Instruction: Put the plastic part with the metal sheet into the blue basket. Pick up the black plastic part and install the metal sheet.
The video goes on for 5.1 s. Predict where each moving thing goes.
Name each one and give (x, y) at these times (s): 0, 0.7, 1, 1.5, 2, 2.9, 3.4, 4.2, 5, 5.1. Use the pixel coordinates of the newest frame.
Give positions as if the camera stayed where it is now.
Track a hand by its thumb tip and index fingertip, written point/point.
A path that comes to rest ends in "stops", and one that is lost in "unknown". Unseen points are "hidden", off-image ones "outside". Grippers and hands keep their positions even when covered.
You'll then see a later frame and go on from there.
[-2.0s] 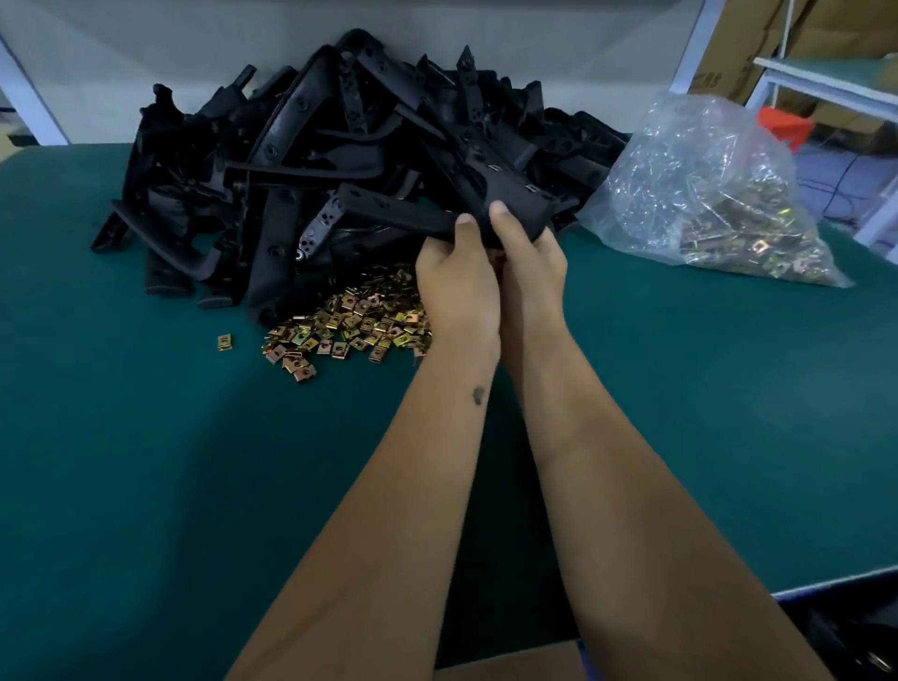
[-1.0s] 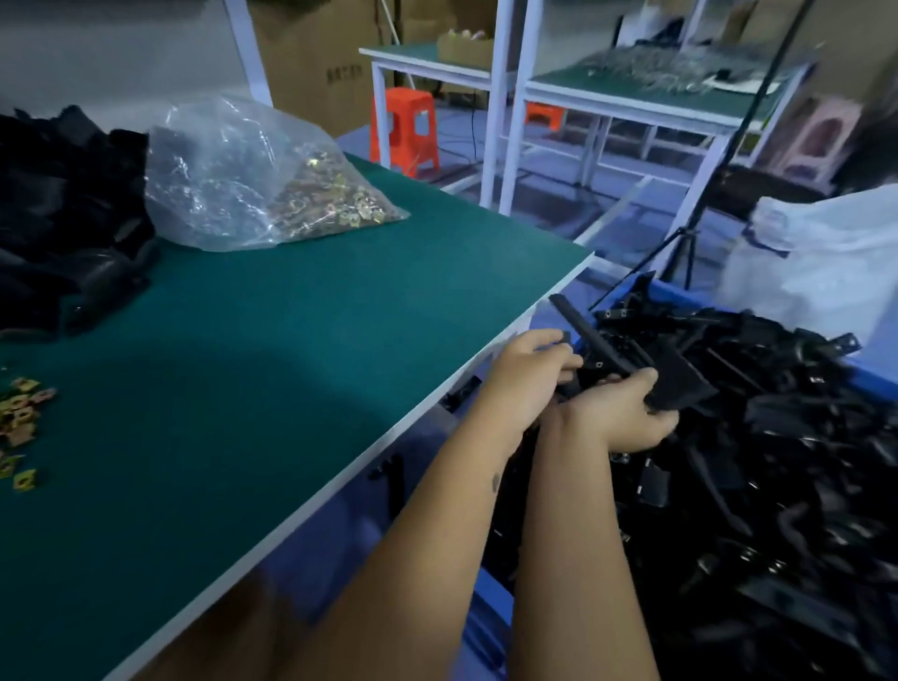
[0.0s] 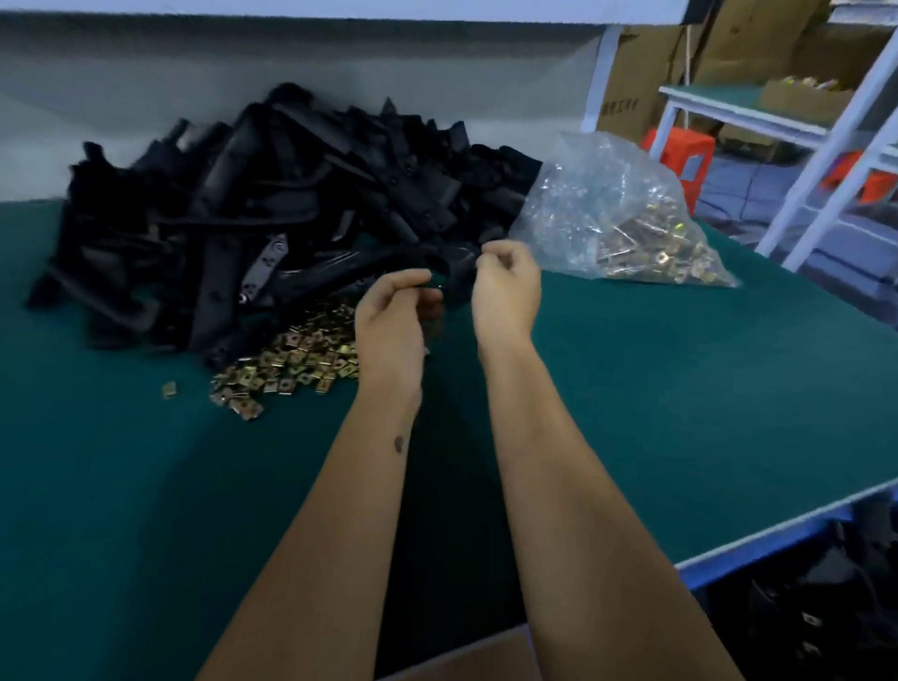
black angled plastic part: (421, 257) (435, 257) (494, 194) (350, 244) (292, 284) (293, 281) (294, 281) (305, 279) (298, 276) (298, 276)
brass metal clip: hidden (437, 291) (437, 291) hidden hidden (404, 258) (381, 256) (391, 257) (375, 264) (372, 264)
left hand: (409, 297)/(431, 280) (370, 295)/(386, 279) (359, 291)/(374, 275) (378, 277)/(377, 272) (343, 272)/(327, 265) (356, 280)/(334, 262) (358, 282)/(336, 259) (365, 287)/(347, 260) (360, 273)/(338, 253) (361, 273)/(339, 252)
right hand: (487, 261)/(479, 245) (456, 296)/(463, 285) (527, 239)/(526, 241) (419, 246)/(412, 250) (462, 308)/(448, 279) (407, 269)/(409, 251) (388, 269)/(390, 253) (397, 264)/(395, 253) (381, 271)/(384, 262) (380, 269)/(386, 260)

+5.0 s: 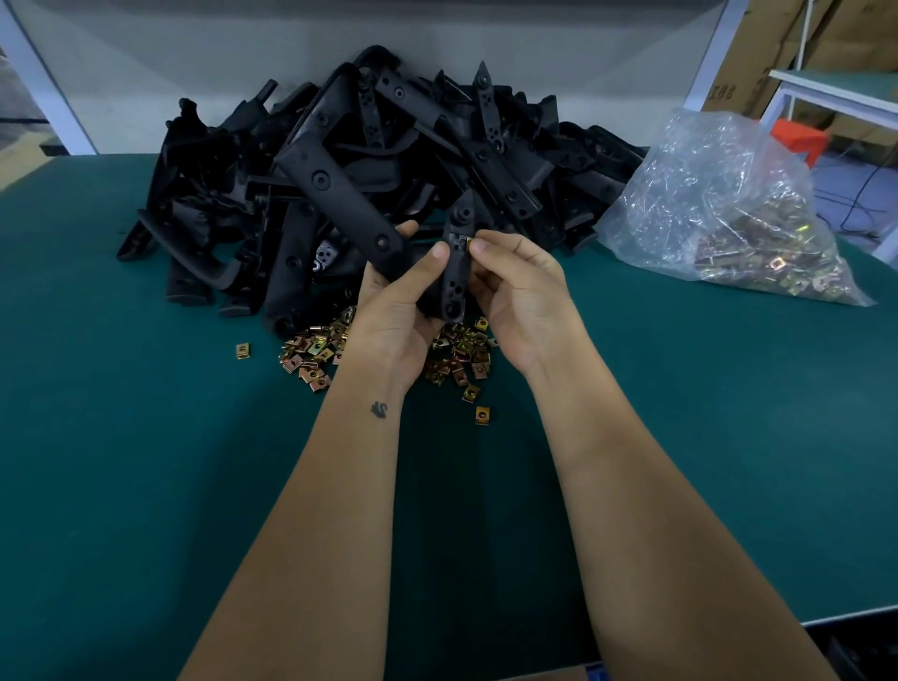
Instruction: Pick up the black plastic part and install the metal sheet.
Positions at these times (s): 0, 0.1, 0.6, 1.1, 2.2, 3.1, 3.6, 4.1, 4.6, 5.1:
black angled plastic part: (387, 247) (387, 247) (390, 248) (394, 248) (286, 248) (308, 249) (309, 251) (311, 251) (349, 246) (354, 245)
brass metal clip: (464, 241) (461, 241) (470, 236) (466, 243) (350, 210) (376, 218) (375, 219) (376, 218) (417, 223) (419, 215)
copper-toned metal clip: hidden hidden hidden hidden hidden hidden hidden (413, 298) (440, 244) (444, 255)
left hand: (446, 250)/(425, 226) (447, 250)/(427, 225) (455, 251)/(436, 231) (454, 253)/(440, 232) (344, 232)/(329, 229) (368, 237)/(353, 230) (367, 238)/(353, 231) (366, 237)/(354, 232) (401, 243)/(389, 234) (413, 250)/(395, 231)
right hand: (468, 250)/(474, 240) (467, 248)/(476, 239) (468, 244)/(478, 239) (462, 248)/(475, 239) (409, 326)/(392, 321) (415, 348)/(406, 340) (414, 356)/(411, 342) (419, 299)/(419, 283) (450, 253)/(443, 243) (450, 254)/(442, 247)

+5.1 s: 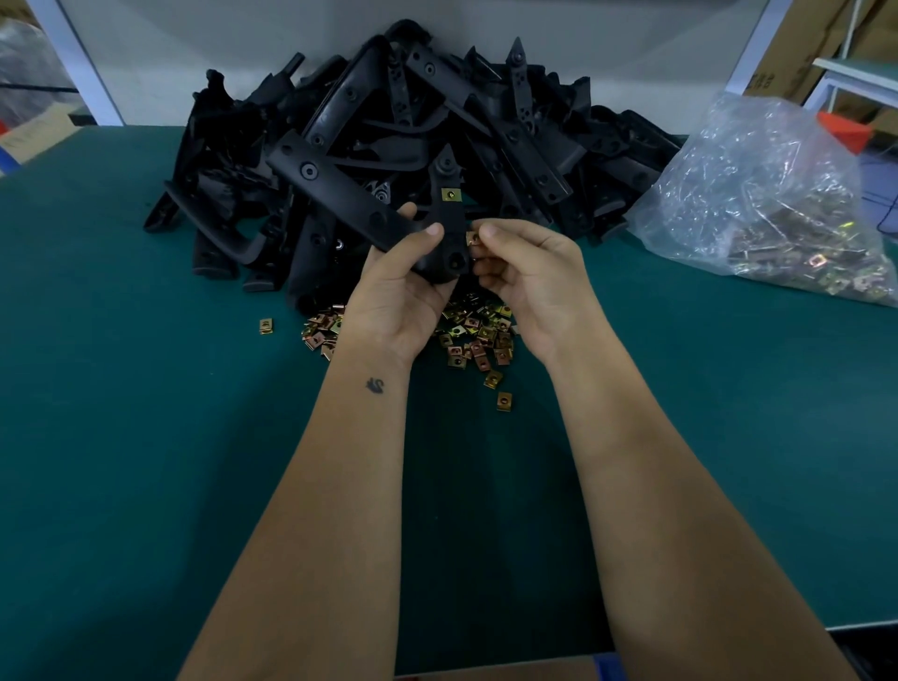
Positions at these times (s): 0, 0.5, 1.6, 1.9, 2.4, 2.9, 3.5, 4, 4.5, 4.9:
black angled plastic part: (382, 223) (382, 223) (399, 222) (399, 221) (402, 221) (408, 226) (413, 223) (403, 218) (400, 239) (400, 239)
brass metal clip: (450, 194) (451, 194) (472, 203) (472, 203) (476, 205) (480, 223) (486, 216) (477, 199) (458, 179) (460, 177)
copper-toned metal clip: (473, 237) (469, 241) (476, 249) hidden hidden hidden hidden hidden (486, 218) (492, 220)
left hand: (442, 231)/(424, 210) (445, 231)/(423, 207) (459, 239)/(436, 201) (459, 237)/(434, 202) (466, 240)/(439, 200) (464, 250)/(444, 209) (468, 247)/(451, 205) (465, 234)/(440, 201) (456, 238)/(448, 212) (455, 239)/(446, 213)
right hand: (479, 236)/(472, 229) (465, 246)/(462, 241) (468, 255)/(489, 263) (469, 253)/(487, 264) (471, 255)/(491, 267) (466, 270)/(490, 282) (466, 263)/(500, 278) (468, 247)/(472, 256) (447, 229)/(468, 228) (452, 221)/(490, 231)

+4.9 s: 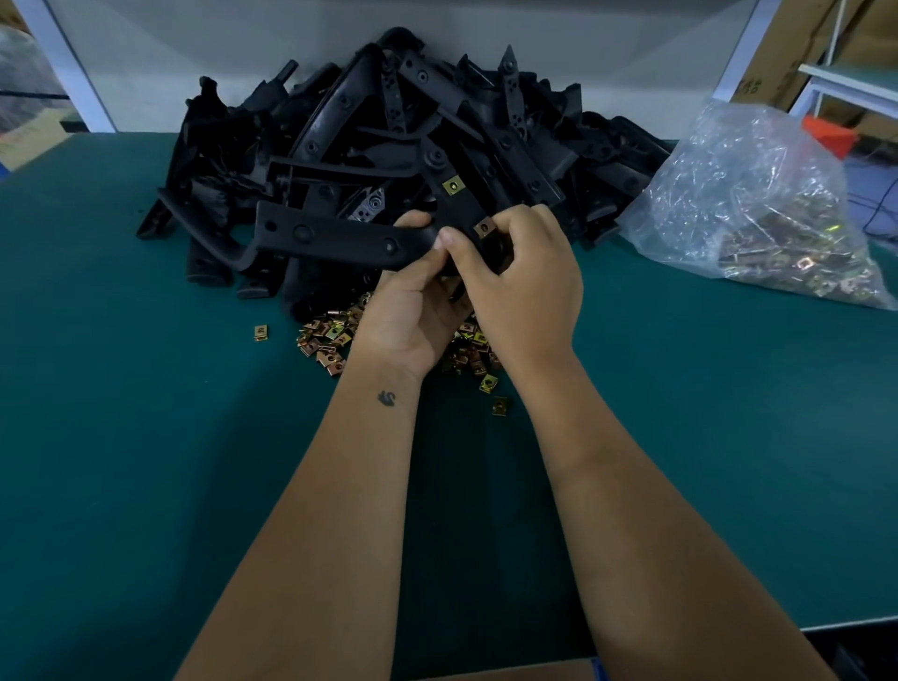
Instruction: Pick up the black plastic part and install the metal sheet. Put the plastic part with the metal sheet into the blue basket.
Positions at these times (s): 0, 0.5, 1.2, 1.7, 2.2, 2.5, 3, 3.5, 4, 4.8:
black angled plastic part: (394, 246) (393, 250) (400, 252) (421, 249) (393, 241) (417, 233) (637, 275) outside hidden hidden
brass metal clip: (453, 184) (447, 187) (447, 187) (496, 216) (462, 199) (486, 181) (726, 218) hidden hidden hidden
copper-toned metal clip: (485, 226) (478, 229) (481, 226) (481, 236) (481, 245) (511, 225) (760, 261) hidden hidden hidden
left hand: (449, 245)/(440, 220) (446, 246)/(435, 218) (453, 247)/(442, 220) (473, 268)/(465, 247) (427, 232)/(445, 212) (436, 231)/(426, 217) (661, 272)/(648, 267) outside outside (443, 279)/(468, 268)
right hand: (445, 227)/(483, 237) (447, 225)/(479, 252) (449, 232)/(482, 237) (476, 217)/(489, 227) (444, 238)/(459, 235) (473, 234)/(473, 227) (663, 278)/(663, 270) outside outside (521, 278)/(507, 259)

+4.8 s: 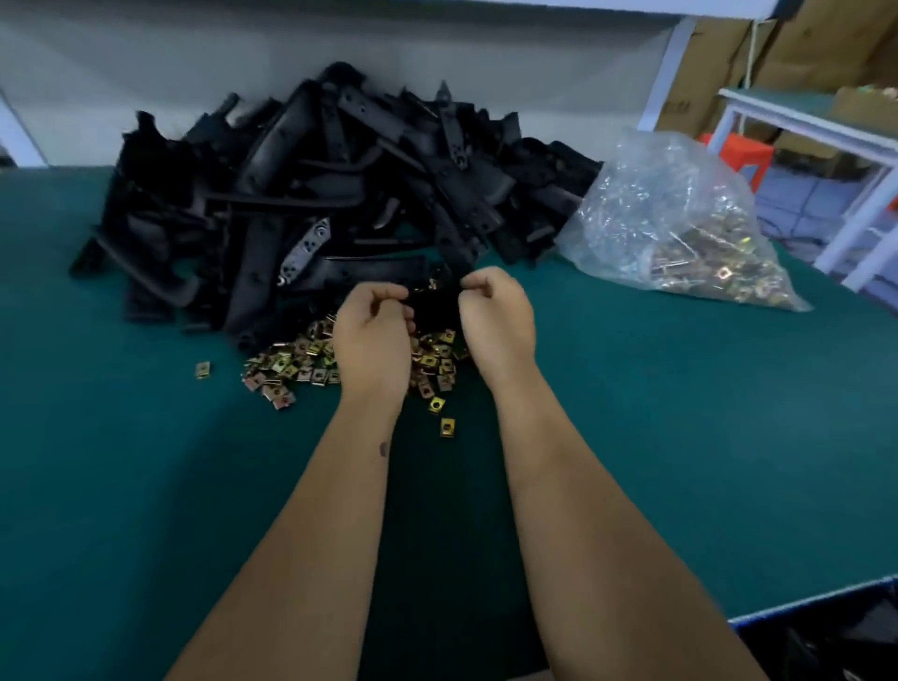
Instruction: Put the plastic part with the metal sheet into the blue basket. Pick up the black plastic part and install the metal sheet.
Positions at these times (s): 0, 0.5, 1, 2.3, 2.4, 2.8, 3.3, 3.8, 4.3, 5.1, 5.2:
black angled plastic part: (365, 274) (365, 274) (365, 274) (317, 273) (312, 275) (318, 280) (318, 279) (295, 291) (303, 281) stops
brass metal clip: hidden hidden hidden (434, 314) (430, 314) (415, 273) (413, 267) (415, 269) (410, 272) (400, 271) (399, 266)
left hand: (387, 305)/(410, 294) (404, 301)/(429, 290) (404, 301)/(423, 289) (351, 267)/(354, 257) (351, 266)/(358, 257) (372, 265)/(378, 260) (378, 269)/(384, 259) (374, 267)/(387, 260) (402, 278)/(397, 281) (389, 270)/(388, 273) (386, 264)/(390, 268)
right hand: (464, 301)/(449, 283) (458, 308)/(456, 260) (454, 291)/(462, 279) (444, 310)/(436, 300) (436, 311)/(429, 303) (419, 285)/(418, 267) (417, 274)/(416, 264) (424, 272)/(415, 266) (418, 274)/(411, 276) (411, 280)/(402, 269) (411, 276)/(399, 265)

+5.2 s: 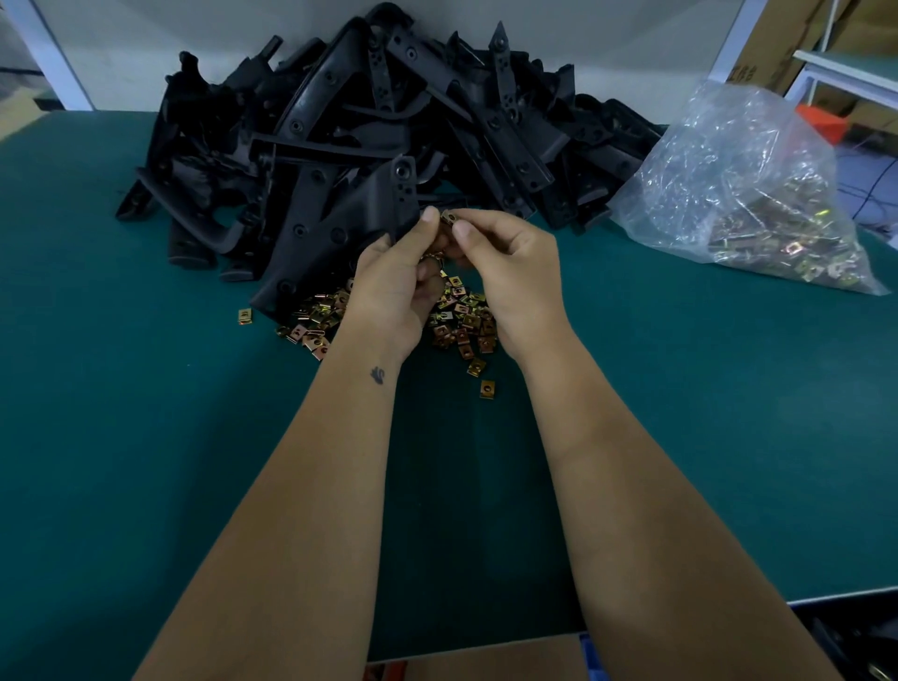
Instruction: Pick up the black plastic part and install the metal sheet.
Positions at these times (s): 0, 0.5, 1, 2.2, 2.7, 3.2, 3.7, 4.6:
black angled plastic part: (344, 229) (343, 229) (343, 232) (326, 262) (332, 243) (351, 234) (342, 225) (368, 230)
brass metal clip: (448, 219) (453, 220) (446, 224) hidden (561, 259) (561, 259) (561, 259) hidden
copper-toned metal clip: hidden hidden hidden hidden (459, 251) (463, 226) (450, 234) (478, 220)
left hand: (433, 218)/(435, 223) (443, 228)/(443, 221) (438, 225)/(443, 225) (393, 236)/(418, 239) (398, 230)/(414, 239) (437, 225)/(438, 235) (429, 218)/(420, 234) (422, 214)/(457, 240)
right hand: (459, 231)/(447, 219) (458, 233)/(460, 224) (446, 240)/(448, 235) (487, 254)/(476, 253) (457, 260)/(460, 252) (474, 239)/(465, 224) (463, 244)/(455, 233) (486, 224)/(482, 212)

